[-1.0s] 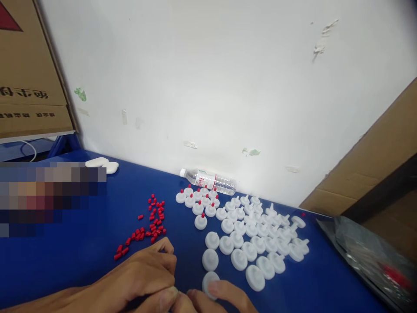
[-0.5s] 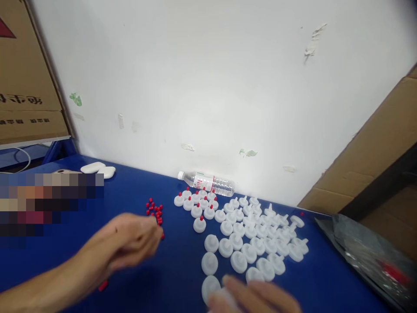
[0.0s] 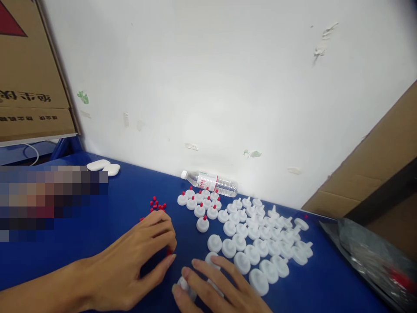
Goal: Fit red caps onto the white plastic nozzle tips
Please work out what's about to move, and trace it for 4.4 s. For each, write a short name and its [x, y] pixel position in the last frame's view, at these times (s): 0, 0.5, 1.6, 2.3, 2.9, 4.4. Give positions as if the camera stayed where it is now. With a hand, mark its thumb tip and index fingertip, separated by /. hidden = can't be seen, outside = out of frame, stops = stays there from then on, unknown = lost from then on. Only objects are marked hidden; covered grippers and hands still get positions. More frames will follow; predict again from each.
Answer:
white plastic nozzle tip: [184, 289] [203, 278] [204, 225] hidden hidden hidden
white plastic nozzle tip: [222, 281] [222, 281] [222, 281] [238, 263] [231, 274] [225, 240]
left hand: [169, 252]/[172, 261] [169, 254]/[175, 263] [203, 220]/[200, 220] [222, 251]/[217, 256] [220, 227]/[195, 238] [218, 227]/[209, 240]
right hand: [186, 300]/[178, 292] [194, 281]/[196, 280] [201, 266]/[206, 259] [220, 264]/[216, 264] [222, 264]/[210, 266] [221, 262]/[208, 248]

